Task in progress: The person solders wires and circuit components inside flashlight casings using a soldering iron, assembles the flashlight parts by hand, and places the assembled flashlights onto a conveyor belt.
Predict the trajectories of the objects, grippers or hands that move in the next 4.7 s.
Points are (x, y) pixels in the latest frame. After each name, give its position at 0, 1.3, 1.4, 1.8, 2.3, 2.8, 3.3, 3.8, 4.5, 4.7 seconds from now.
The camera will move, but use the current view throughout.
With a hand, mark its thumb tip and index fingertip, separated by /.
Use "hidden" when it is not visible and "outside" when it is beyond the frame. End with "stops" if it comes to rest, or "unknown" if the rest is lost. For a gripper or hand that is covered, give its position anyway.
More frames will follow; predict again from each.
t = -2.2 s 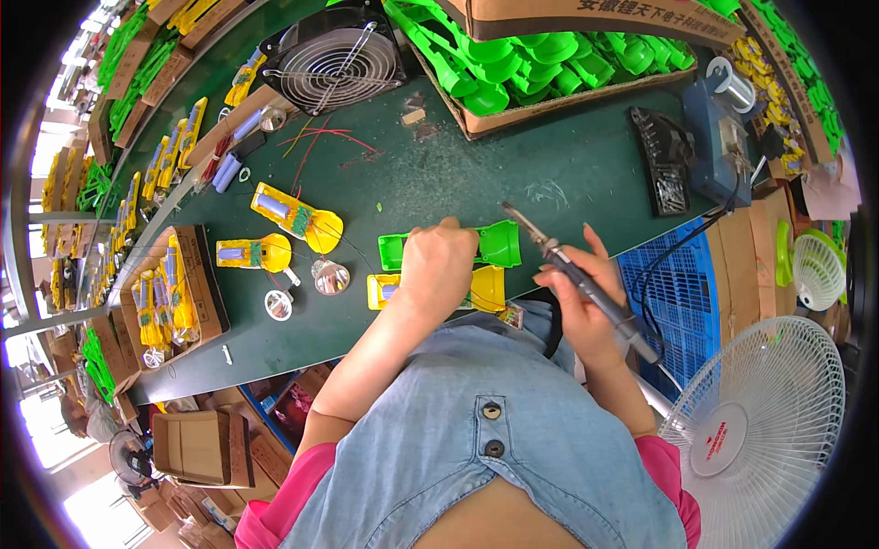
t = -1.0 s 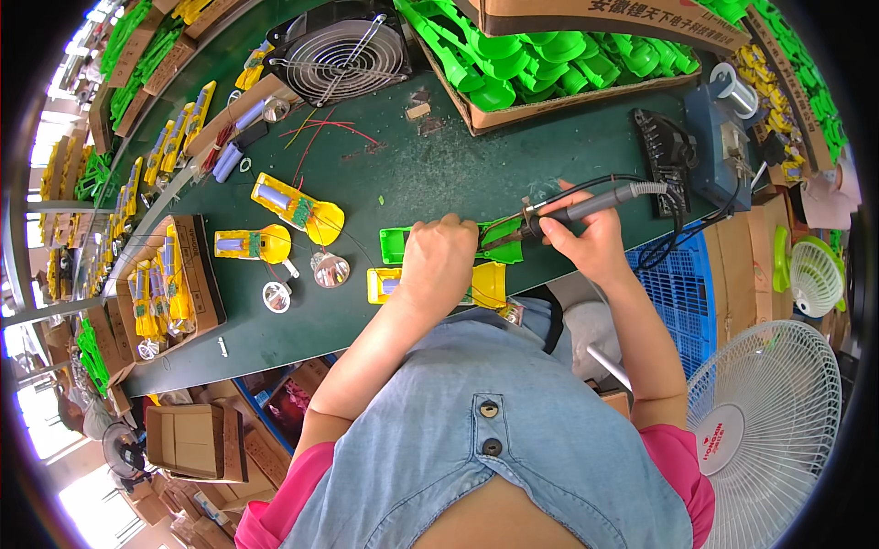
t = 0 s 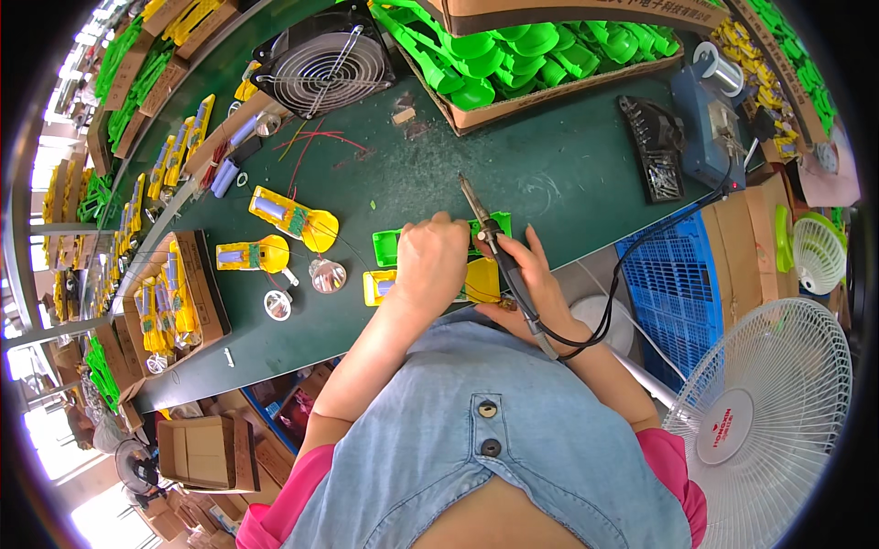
soldering iron: (505, 264) (562, 290) (563, 292) (569, 285) (576, 280) (583, 282) (575, 285) stops
green flashlight casing half: (444, 239) (448, 217) stops
yellow flashlight casing with battery and circuit: (431, 284) (444, 261) stops
left hand: (461, 241)/(457, 240) (453, 271)/(452, 264) (456, 268)/(451, 263) (457, 269)/(452, 266) (455, 267)/(452, 264) (453, 264)/(450, 261) (453, 263)/(449, 260) (399, 266)/(405, 246) (453, 284)/(463, 269) (453, 285)/(464, 269)
right hand: (485, 312)/(497, 238) (540, 284)/(547, 266) (544, 293)/(550, 276) (554, 281)/(562, 268) (561, 278)/(568, 261) (566, 280)/(574, 261) (560, 283)/(568, 266) stops

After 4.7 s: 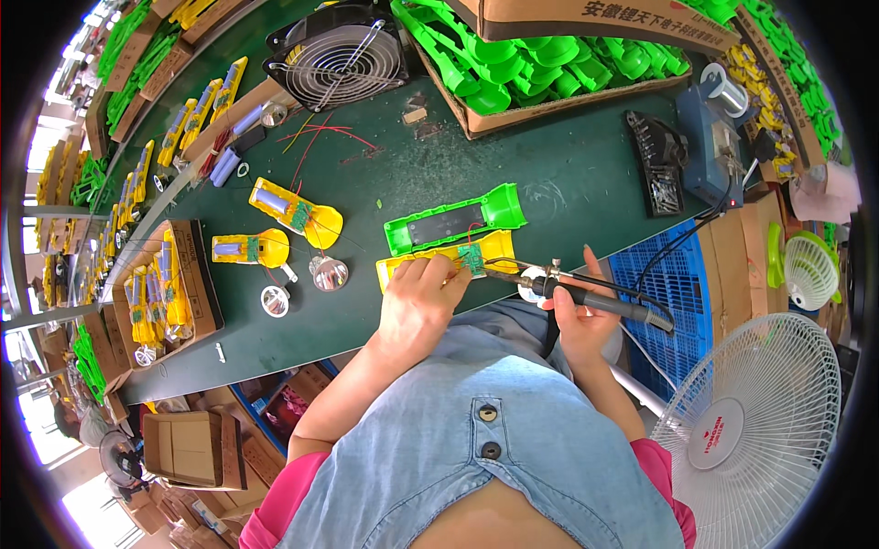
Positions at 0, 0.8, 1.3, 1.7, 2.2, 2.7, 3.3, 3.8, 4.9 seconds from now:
soldering iron: (577, 295) (583, 288) (609, 273) (646, 253) (651, 234) (660, 230) (716, 233) outside (567, 255)
green flashlight casing half: (455, 220) (455, 220) (454, 220) (451, 231) (268, 14) (281, 25) (278, 3) stops
yellow flashlight casing with battery and circuit: (446, 264) (446, 264) (447, 263) (446, 263) (297, 29) (296, 26) outside stops
yellow flashlight casing with battery and circuit: (202, 111) (202, 111) (202, 111) (202, 111) (202, 111) (202, 111) (219, 65) (400, 281) (424, 284)
left hand: (456, 288)/(468, 273) (456, 287)/(468, 271) (403, 238)/(412, 217) (400, 263)/(397, 240) (276, 92)/(232, 83) (288, 31)/(274, 39) (222, 51)/(211, 27) (368, 254)/(348, 255) (431, 244)/(433, 235)
right hand: (557, 290)/(567, 276) (567, 282)/(577, 267) (605, 270)/(614, 256) (643, 248)/(650, 237) (651, 226)/(653, 220) (654, 219)/(657, 213) (713, 231)/(724, 217) outside (550, 255)/(567, 230)

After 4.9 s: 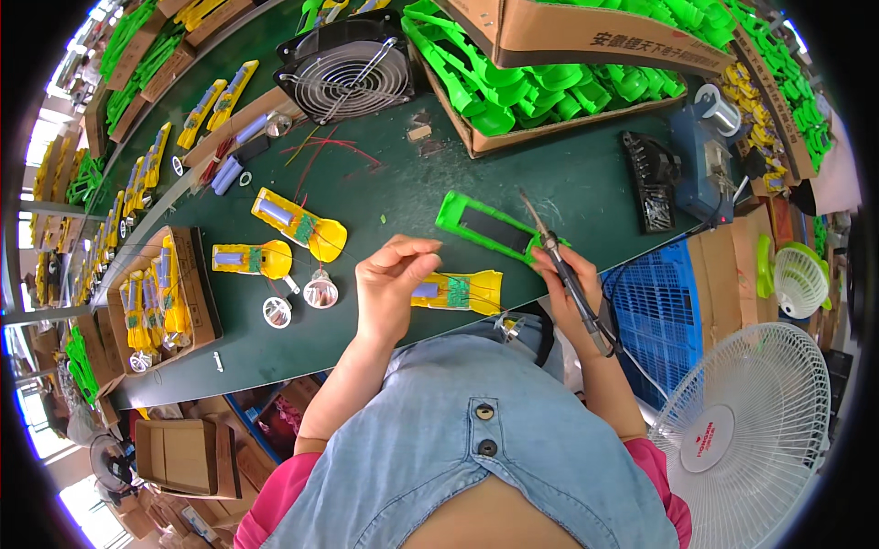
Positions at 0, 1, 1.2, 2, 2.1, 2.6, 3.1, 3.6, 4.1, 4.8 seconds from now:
soldering iron: (564, 272) (528, 261) (528, 263) (555, 281) (559, 280) (559, 274) (563, 281) (554, 265) (565, 284) (501, 287)
green flashlight casing half: (497, 231) (452, 263) (452, 264) (467, 268) (467, 267) (473, 265) (435, 260) stops
left hand: (435, 260)/(437, 252) (421, 265)/(424, 265) (422, 266)/(424, 266) (421, 264)/(420, 266) (422, 260)/(423, 260) (471, 301)/(479, 292) (452, 265)/(456, 264) (453, 264)/(455, 263) (452, 264)/(456, 262) (455, 276)/(455, 261)
right hand: (548, 272)/(565, 248) (513, 261)/(513, 252) (514, 265)/(515, 255) (528, 300)/(550, 259) (531, 294)/(552, 252) (528, 288)/(550, 248) (530, 290)/(540, 260) (538, 267)/(543, 251) (549, 284)/(558, 266) (477, 325)/(494, 259)

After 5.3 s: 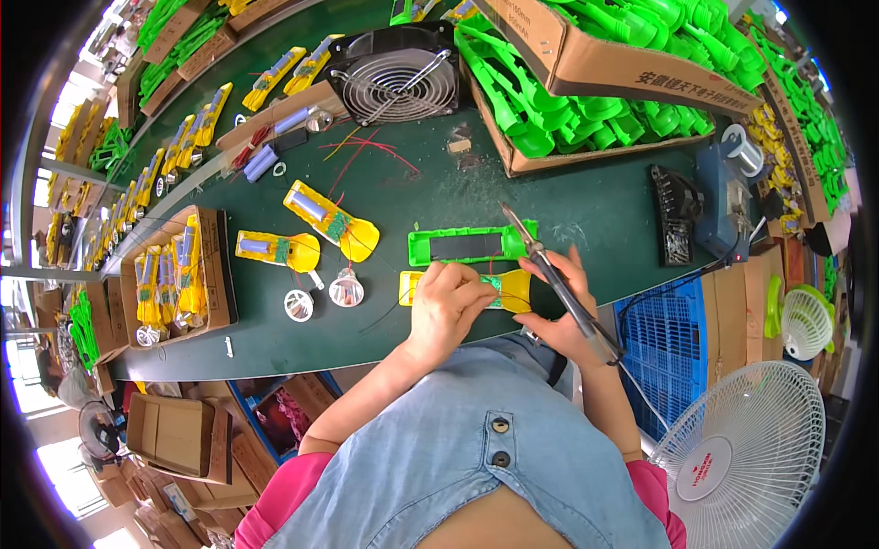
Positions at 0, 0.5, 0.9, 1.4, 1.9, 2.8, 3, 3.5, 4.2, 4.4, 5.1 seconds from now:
soldering iron: (556, 281) (576, 330) (572, 329) (590, 324) (578, 334) (577, 334) (574, 332) (581, 330) (633, 302) (644, 289) (660, 269)
green flashlight casing half: (472, 244) (472, 242) (472, 242) (472, 242) (472, 242) (472, 242) (472, 242) (472, 242) (466, 242) (462, 249) (274, 24)
yellow flashlight casing with battery and circuit: (464, 290) (465, 287) (465, 287) (463, 288) (463, 288) (463, 286) (463, 285) (462, 286) (459, 287) (463, 285) (289, 27)
left hand: (486, 295)/(485, 291) (472, 296)/(468, 291) (471, 297)/(468, 293) (471, 294)/(469, 288) (445, 318)/(423, 319) (466, 314)/(480, 304) (465, 315)/(478, 305) (466, 311)/(478, 301) (412, 240)/(425, 222) (405, 279)/(408, 257) (289, 52)/(268, 45)
right hand: (522, 316)/(539, 265) (559, 326)/(573, 312) (553, 327)/(564, 312) (578, 324)/(592, 306) (560, 333)/(574, 315) (561, 331)/(573, 316) (558, 329)/(570, 315) (567, 327)/(576, 311) (624, 295)/(636, 279) (640, 286)/(647, 272) (655, 259)/(658, 251)

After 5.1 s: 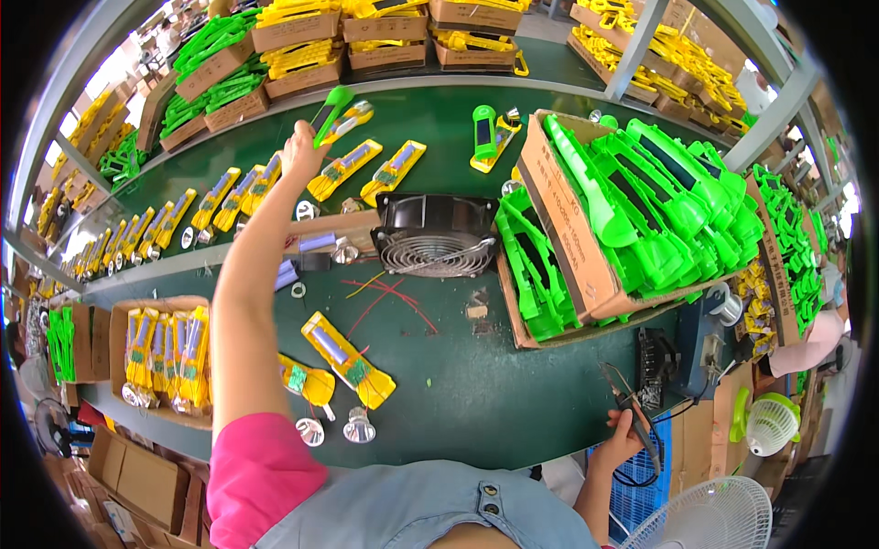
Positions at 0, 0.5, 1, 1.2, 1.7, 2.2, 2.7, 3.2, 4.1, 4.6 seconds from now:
soldering iron: (635, 419) (643, 421) (701, 301) (586, 173) (756, 347) (583, 438) (556, 456) (537, 428) (539, 443) (549, 440)
green flashlight casing half: (327, 117) (356, 143) stops
yellow flashlight casing with battery and circuit: (341, 126) (364, 145) stops
green flashlight casing half: hidden hidden hidden hidden (690, 289) (546, 390) (491, 429) (469, 421) (482, 423) (486, 422)
yellow flashlight casing with battery and circuit: (343, 169) (355, 163) (319, 245) (406, 417) (459, 451) (450, 452) stops
left hand: (332, 149)/(314, 135) (375, 158)/(376, 130) (300, 193)/(279, 163) (372, 375)/(357, 365) (458, 456)/(469, 450) (491, 439)/(495, 433) (446, 417)/(450, 414) (448, 417)/(449, 418) (432, 414)/(431, 413) (434, 407)/(430, 405)
right hand: (631, 411)/(635, 403) (638, 415)/(646, 409) (644, 299)/(705, 250) (556, 195)/(608, 143) (697, 348)/(707, 321) (567, 435)/(587, 424) (531, 456)/(545, 442) (528, 427)/(526, 420) (524, 447)/(537, 429) (525, 452)/(550, 421)

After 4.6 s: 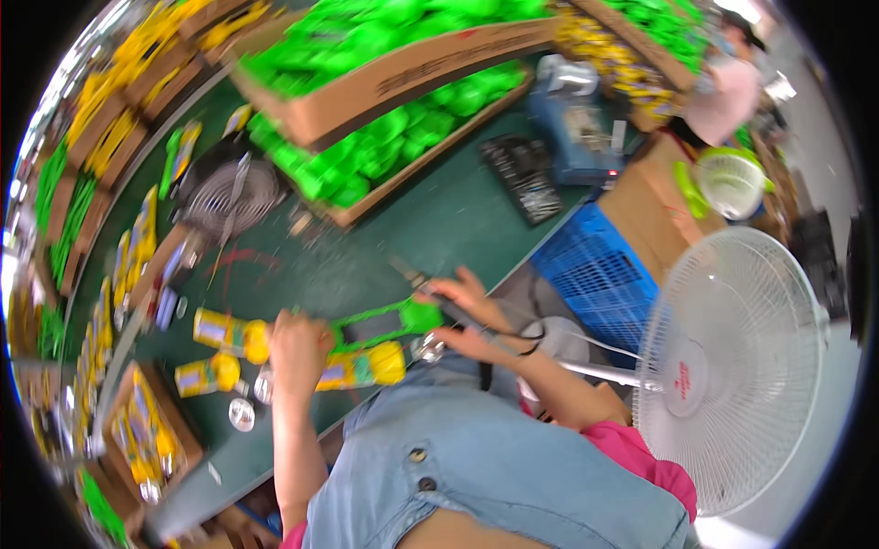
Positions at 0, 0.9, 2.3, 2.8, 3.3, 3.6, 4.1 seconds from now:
soldering iron: (450, 307) (427, 308) (460, 303) (405, 344) (414, 331) (416, 311) (465, 347)
green flashlight casing half: (378, 324) (352, 333) (355, 334) (351, 331) (351, 320) (344, 309) (347, 307)
yellow flashlight casing with battery and circuit: (350, 369) (350, 369) (350, 369) (350, 369) (348, 360) (347, 350) (350, 348)
left hand: (328, 339)/(324, 339) (368, 339)/(370, 335) (365, 334)/(366, 332) (363, 331)/(363, 330) (356, 361)/(358, 345) (371, 356)/(369, 346) (371, 355)/(363, 351)
right hand: (439, 333)/(433, 287) (421, 334)/(406, 294) (442, 315)/(440, 296) (401, 392)/(385, 327) (407, 370)/(387, 309) (410, 348)/(390, 290) (455, 353)/(457, 335)

